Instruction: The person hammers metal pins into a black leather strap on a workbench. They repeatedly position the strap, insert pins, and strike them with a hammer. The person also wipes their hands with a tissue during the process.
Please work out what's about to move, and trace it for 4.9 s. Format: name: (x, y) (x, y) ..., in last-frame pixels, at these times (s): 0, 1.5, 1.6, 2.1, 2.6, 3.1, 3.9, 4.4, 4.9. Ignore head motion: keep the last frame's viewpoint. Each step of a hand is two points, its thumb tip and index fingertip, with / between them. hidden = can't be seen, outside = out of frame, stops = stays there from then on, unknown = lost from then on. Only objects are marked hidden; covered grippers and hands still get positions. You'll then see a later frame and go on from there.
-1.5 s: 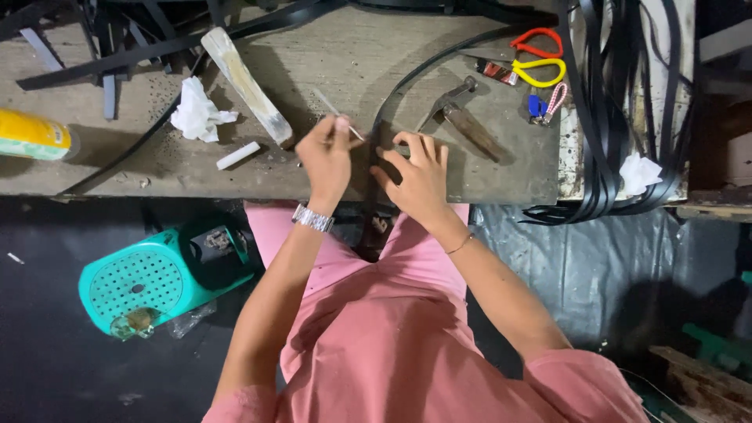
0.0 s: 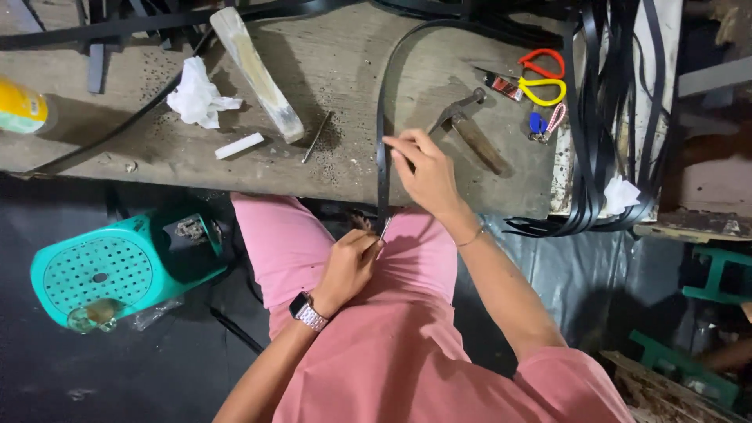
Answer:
wooden-handled hammer: (469, 130) (469, 130) (469, 130) (469, 130) (467, 134) (439, 164) (485, 141) stops
silver metal hole punch: (383, 231) (375, 148) (376, 149) (380, 157) (387, 161) (388, 161) (387, 161) (370, 131) (375, 133)
left hand: (381, 244)/(383, 249) (375, 157)/(380, 153) (376, 156)/(380, 154) (377, 159)/(383, 164) (376, 160)/(388, 165) (372, 161)/(382, 167) (388, 164)/(384, 168) (375, 133)/(377, 138) (378, 137)/(384, 140)
right hand: (396, 151)/(385, 140) (381, 200)/(384, 149) (381, 199)/(384, 148) (381, 200)/(386, 150) (465, 150)/(480, 140) (441, 195)/(448, 174) (429, 160)/(431, 142) (387, 180)/(396, 160) (386, 179)/(398, 161)

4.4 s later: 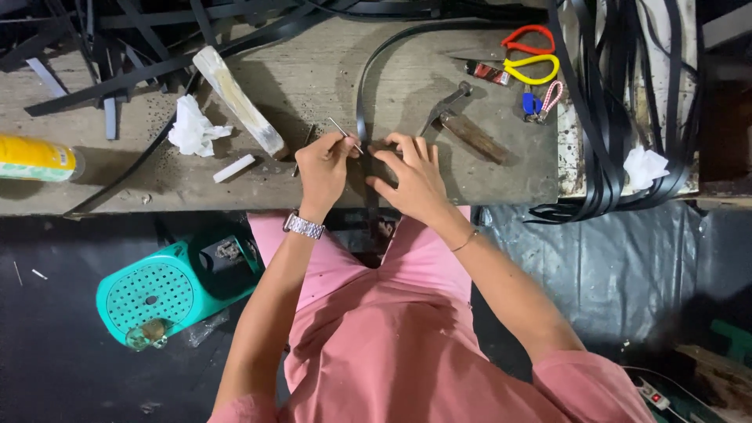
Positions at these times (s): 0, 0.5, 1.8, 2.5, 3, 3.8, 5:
wooden-handled hammer: (465, 129) (465, 129) (441, 146) (434, 117) (452, 119) stops
silver metal hole punch: (345, 135) (352, 137) (370, 144) (369, 142) (358, 142) (349, 240) (317, 232)
black leather strap: (368, 63) (367, 63) (366, 62) (366, 62) (366, 59) (360, 62) (338, 74)
left hand: (350, 136)/(354, 141) (356, 140)/(362, 142) (362, 148)/(367, 151) (365, 146)/(366, 151) (365, 142)/(363, 149) (358, 225)/(367, 235) (325, 226)/(336, 234)
right hand: (372, 180)/(379, 160) (371, 180)/(381, 160) (425, 170)/(437, 160) (429, 138)/(441, 126) (364, 173)/(402, 118) (386, 166)/(385, 138) (334, 244)/(322, 221)

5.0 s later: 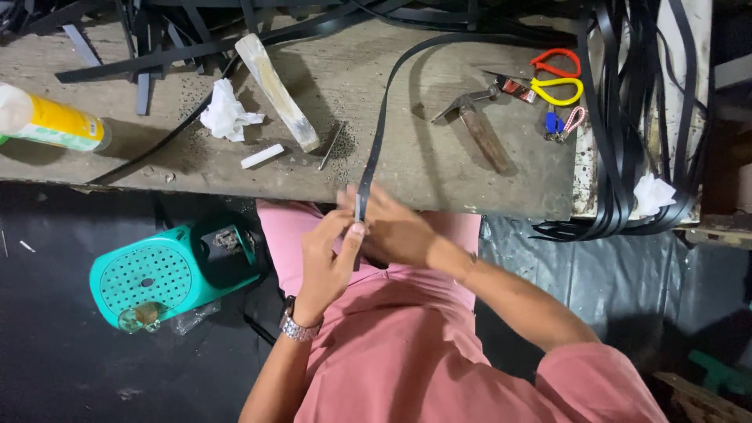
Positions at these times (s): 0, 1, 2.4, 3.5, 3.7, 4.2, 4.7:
silver metal hole punch: (348, 228) (349, 173) stops
black leather strap: (389, 78) (422, 66) outside hidden hidden hidden hidden
black leather strap: hidden hidden hidden hidden (618, 148) (583, 95) (477, 105)
left hand: (359, 223)/(367, 232) (342, 179)/(333, 182) outside (520, 186)/(533, 191) (528, 200)/(544, 202) (471, 250)/(478, 242) (395, 195)/(413, 188)
right hand: (352, 243)/(343, 219) (415, 195)/(406, 178) outside (611, 213)/(625, 219) (595, 220)/(603, 228) (506, 192)/(502, 179) (440, 117)/(426, 114)

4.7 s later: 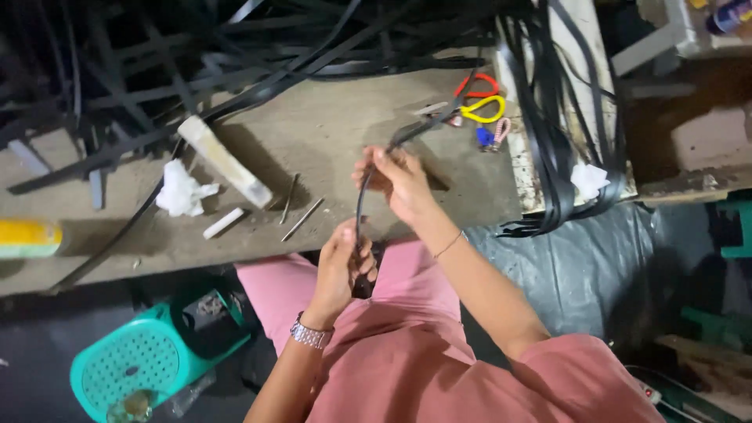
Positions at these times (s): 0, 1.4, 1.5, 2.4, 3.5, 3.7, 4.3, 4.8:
silver metal hole punch: (302, 220) (302, 220) (302, 220) (302, 220) (302, 220) (302, 220) (307, 213) (306, 201)
black leather strap: (405, 135) (351, 144) (376, 132) (313, 128) (327, 125) (328, 125) (333, 126) (319, 131)
left hand: (351, 230)/(368, 219) (356, 253)/(365, 259) (362, 254)/(368, 261) (371, 261)/(379, 278) (367, 267)/(367, 280) (366, 267)/(366, 279) (302, 225)/(296, 222) (308, 220)/(302, 213)
right hand: (376, 151)/(365, 150) (386, 148)/(384, 125) (407, 118)/(418, 101) (319, 201)/(307, 164) (343, 211)/(330, 180) (342, 228)/(330, 180) (343, 234)/(337, 173) (343, 229)/(335, 180)

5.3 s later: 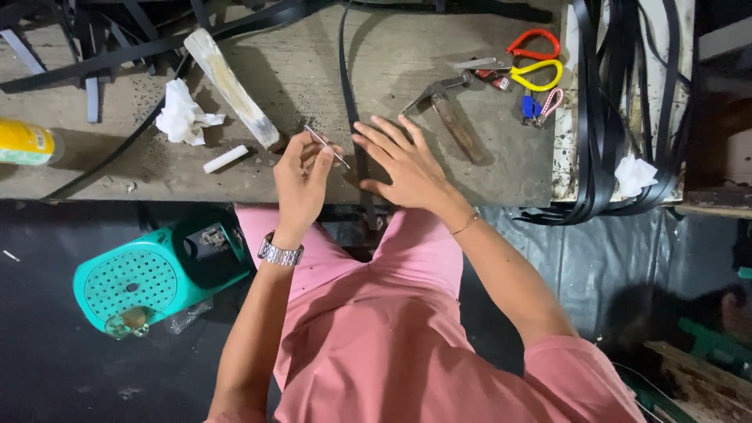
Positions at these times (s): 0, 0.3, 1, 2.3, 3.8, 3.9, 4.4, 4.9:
silver metal hole punch: (328, 147) (338, 142) (350, 143) (364, 150) (326, 134) (334, 139) (349, 137) (355, 139)
left hand: (325, 147)/(326, 141) (336, 136)/(339, 135) (349, 141)/(349, 138) (355, 157)/(366, 158) (328, 130)/(336, 133) (336, 135)/(341, 139) (351, 137)/(355, 142) (354, 142)/(360, 143)
right hand: (357, 187)/(352, 136) (356, 199)/(353, 135) (353, 197)/(356, 138) (441, 137)/(450, 144) (360, 178)/(359, 146) (358, 181)/(357, 142) (359, 183)/(365, 141) (359, 181)/(370, 143)

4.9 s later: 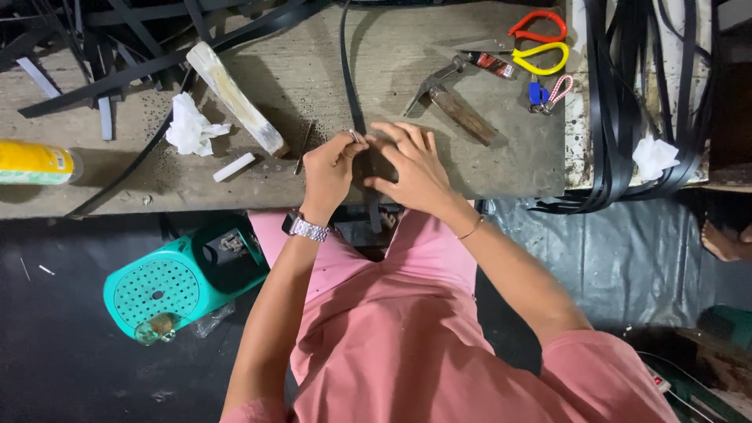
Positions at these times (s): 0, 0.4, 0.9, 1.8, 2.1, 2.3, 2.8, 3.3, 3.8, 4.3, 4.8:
wooden-handled hammer: (455, 108) (447, 105) (408, 144) (452, 109) (452, 109) (452, 109) (452, 109) (447, 104) (400, 134) (425, 115) (443, 106)
silver metal hole punch: (356, 139) (364, 142) (366, 141) (359, 143) (335, 135) (346, 137) (352, 135) (358, 137) (363, 139) (362, 136) (355, 132)
left hand: (356, 142)/(361, 142) (359, 148)/(367, 144) (353, 149)/(362, 150) (359, 146)/(362, 149) (334, 132)/(344, 138) (349, 136)/(356, 143) (353, 137)/(358, 141) (354, 143)/(361, 142) (361, 144)/(364, 145) (355, 142)/(362, 141) (356, 138)/(355, 143)
right hand: (363, 181)/(372, 142) (444, 117)/(464, 110) (404, 171)/(424, 173) (362, 168)/(357, 131) (363, 174)/(361, 137) (361, 179)/(364, 139) (361, 179)/(369, 141) (443, 115)/(466, 101) (404, 151)/(418, 148) (422, 132)/(434, 145) (366, 164)/(363, 136)

